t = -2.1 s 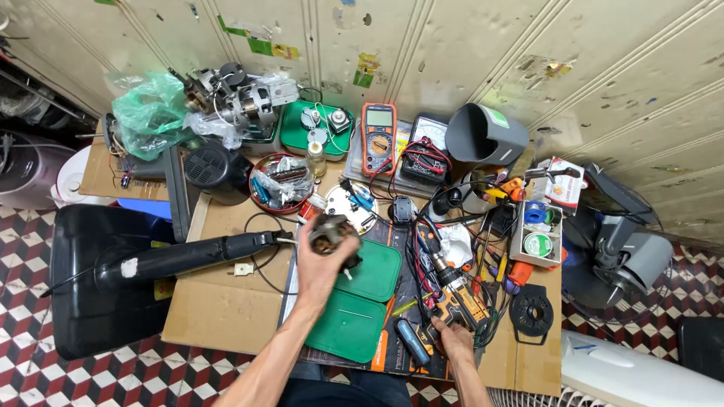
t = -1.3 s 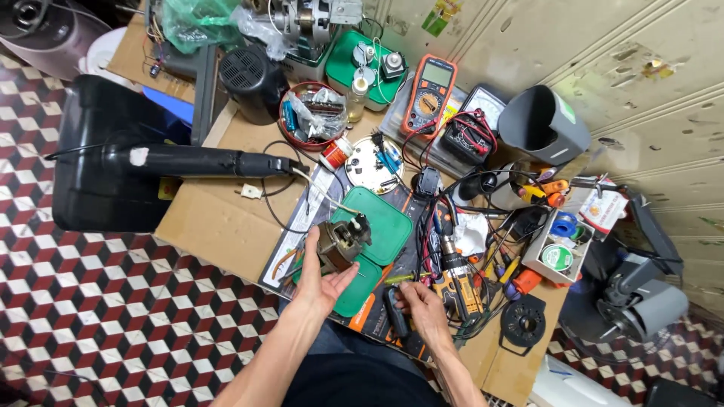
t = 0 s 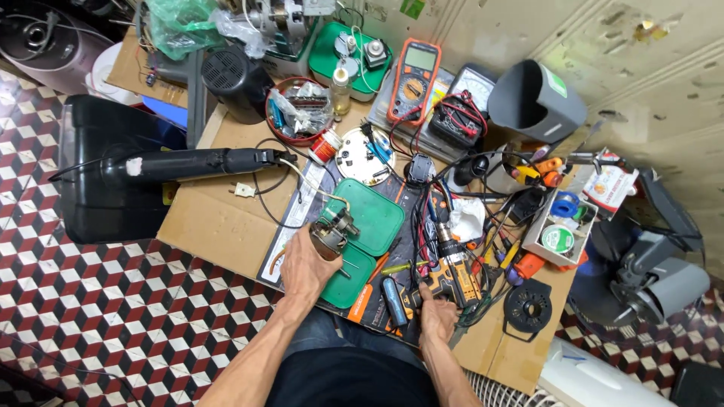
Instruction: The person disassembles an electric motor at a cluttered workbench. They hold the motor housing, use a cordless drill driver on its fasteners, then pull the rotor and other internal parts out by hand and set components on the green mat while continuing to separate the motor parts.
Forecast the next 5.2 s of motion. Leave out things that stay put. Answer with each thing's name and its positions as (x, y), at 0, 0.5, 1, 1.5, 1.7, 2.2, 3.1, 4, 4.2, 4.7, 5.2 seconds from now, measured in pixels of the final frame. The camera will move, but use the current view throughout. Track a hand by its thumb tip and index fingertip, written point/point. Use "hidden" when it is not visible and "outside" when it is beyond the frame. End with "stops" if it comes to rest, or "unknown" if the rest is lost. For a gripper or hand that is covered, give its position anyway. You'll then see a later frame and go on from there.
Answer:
small metal electric motor: (333, 232) (328, 228) (329, 221) (342, 216) (343, 211) (342, 210) (329, 203) (336, 208) (337, 207) (337, 208) (340, 212)
orange and black cordless drill: (451, 275) (448, 278) (459, 289) (433, 361) (402, 344) (381, 339) (376, 308) (378, 297) (378, 296) (376, 297) (376, 304)
left hand: (340, 259)/(309, 224) (345, 250)/(307, 231) (302, 230)/(338, 200) (321, 208)/(359, 206) (313, 211)/(374, 197) (327, 185)/(312, 170) (329, 166)/(320, 174) (334, 170)/(325, 175) (334, 170)/(325, 174) (334, 170)/(325, 175) (351, 174)/(323, 151)
right hand: (421, 286)/(429, 307) (420, 280)/(424, 294) (436, 295)/(440, 295) (438, 344)/(420, 338) (396, 333)/(385, 320) (372, 332)/(368, 318) (364, 301)/(363, 288) (367, 288)/(364, 278) (366, 286)/(363, 278) (364, 288)/(362, 279) (362, 297)/(363, 287)

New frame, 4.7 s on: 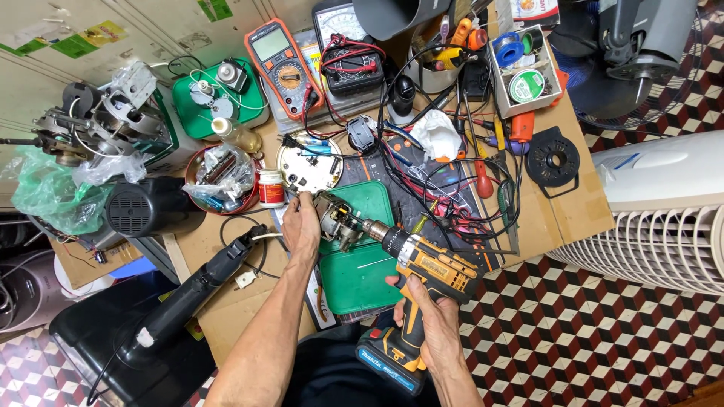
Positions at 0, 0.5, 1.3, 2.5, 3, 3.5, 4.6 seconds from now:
left hand: (306, 193)/(304, 200) (322, 187)/(283, 187) (333, 182)/(339, 194) stops

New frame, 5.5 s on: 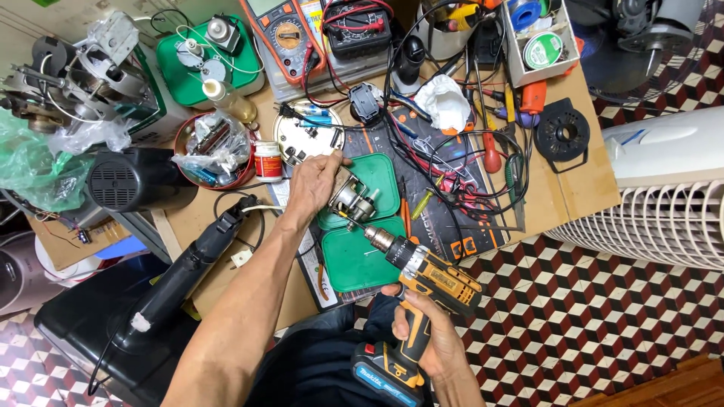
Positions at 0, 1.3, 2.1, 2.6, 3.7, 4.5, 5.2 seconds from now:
orange and black cordless drill: (430, 288) (426, 286) (429, 274) (429, 270) (430, 276) (430, 278) (452, 289)
left hand: (338, 152)/(345, 162) (329, 144)/(344, 162) (330, 142)/(344, 160) (323, 140)/(343, 160) (325, 144)/(344, 165) (325, 145)/(344, 166) (333, 156)/(344, 164)
right hand: (409, 293)/(395, 282) (406, 290)/(394, 280) (404, 281)/(389, 275) (405, 276)/(400, 270) (408, 280)/(403, 273) (411, 283)/(405, 275) (434, 293)/(421, 282)

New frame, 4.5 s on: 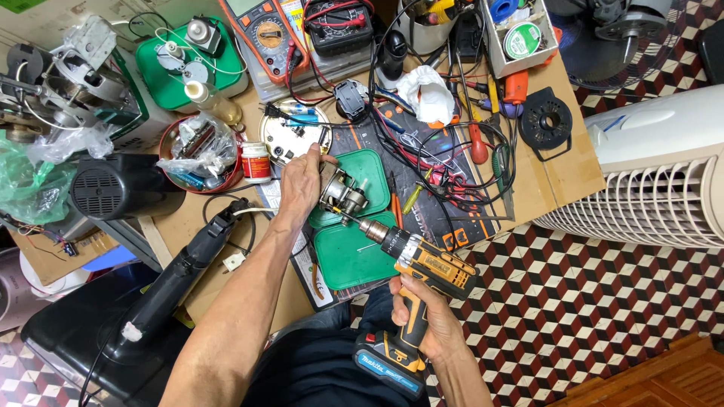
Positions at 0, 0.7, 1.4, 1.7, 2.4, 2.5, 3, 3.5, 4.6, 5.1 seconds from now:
small metal electric motor: (339, 192) (340, 193) (343, 198) (343, 206) (328, 200) (325, 201) (323, 202) (325, 201) (353, 213) (346, 199)
orange and black cordless drill: (425, 272) (448, 282) (467, 278) (467, 264) (476, 221) (476, 218) (475, 221) (479, 253) (457, 296) (456, 296)
left hand: (314, 143)/(333, 164) (322, 154)/(333, 162) (331, 229)/(333, 166) (323, 233)/(334, 180) (312, 233)/(287, 210) (303, 229)/(294, 214) (308, 220)/(304, 224) (322, 224)/(314, 201) (358, 256)/(375, 180) (361, 228)/(342, 167)
right hand: (406, 278)/(400, 271) (430, 287)/(416, 276) (448, 283)/(437, 266) (447, 268)/(434, 255) (456, 229)/(444, 219) (458, 225)/(445, 217) (457, 228)/(447, 218) (459, 260)/(447, 250) (436, 298)/(424, 281) (434, 300)/(423, 282)

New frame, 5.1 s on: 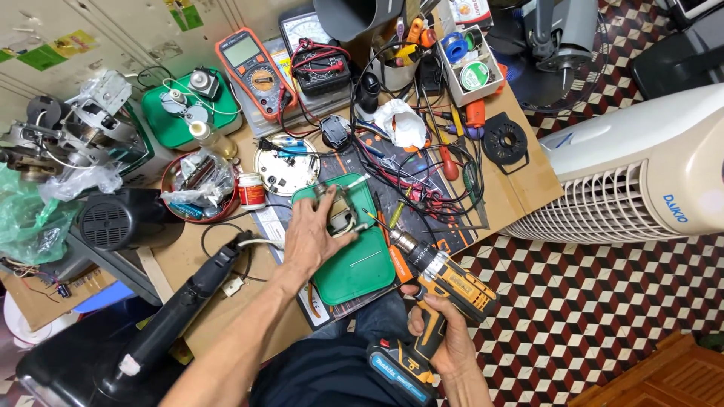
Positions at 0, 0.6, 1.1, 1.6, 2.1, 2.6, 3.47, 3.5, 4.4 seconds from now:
orange and black cordless drill: (447, 292) (426, 273) (435, 257) (433, 245) (430, 242) (429, 241) (430, 238) stops
left hand: (355, 240)/(333, 187) (355, 218)/(314, 179) (348, 216)/(312, 182) (347, 209)/(309, 179) (348, 208)/(311, 178) (348, 207)/(311, 179) (348, 208)/(312, 180) (348, 208)/(313, 181) (344, 205)/(304, 183)
right hand: (427, 297)/(416, 284) (409, 275)/(399, 260) (420, 263)/(404, 255) (418, 254)/(400, 246) (414, 251)/(399, 245) (413, 248)/(398, 243) (413, 246)/(398, 242) (412, 246)/(398, 241) (413, 240)/(400, 232)

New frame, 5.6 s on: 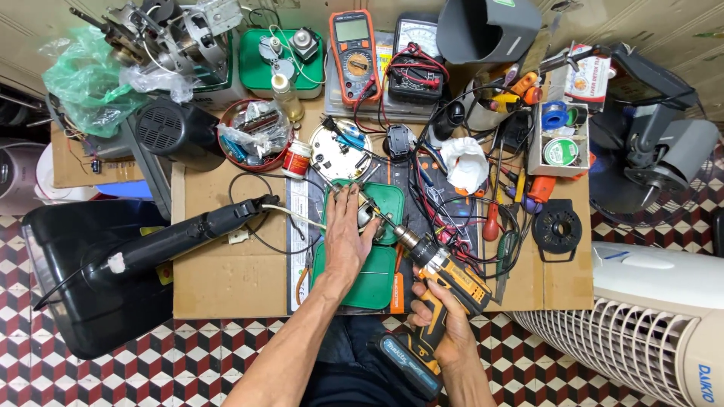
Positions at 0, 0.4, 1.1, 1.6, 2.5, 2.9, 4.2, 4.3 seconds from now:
orange and black cordless drill: (446, 288) (448, 287) (447, 286) (444, 292) (448, 299) (422, 314) (405, 319) (406, 318)
left hand: (377, 222)/(353, 187) (376, 222)/(353, 186) (377, 220)/(356, 186) (376, 223)/(355, 187) (354, 233)/(342, 180) (352, 235)/(345, 179) stops
right hand: (431, 284)/(417, 271) (433, 286)/(416, 273) (436, 288)/(418, 274) (432, 290)/(415, 276) (433, 296)/(419, 280) (403, 313)/(396, 293) (393, 318)/(382, 300) (394, 317)/(383, 299)

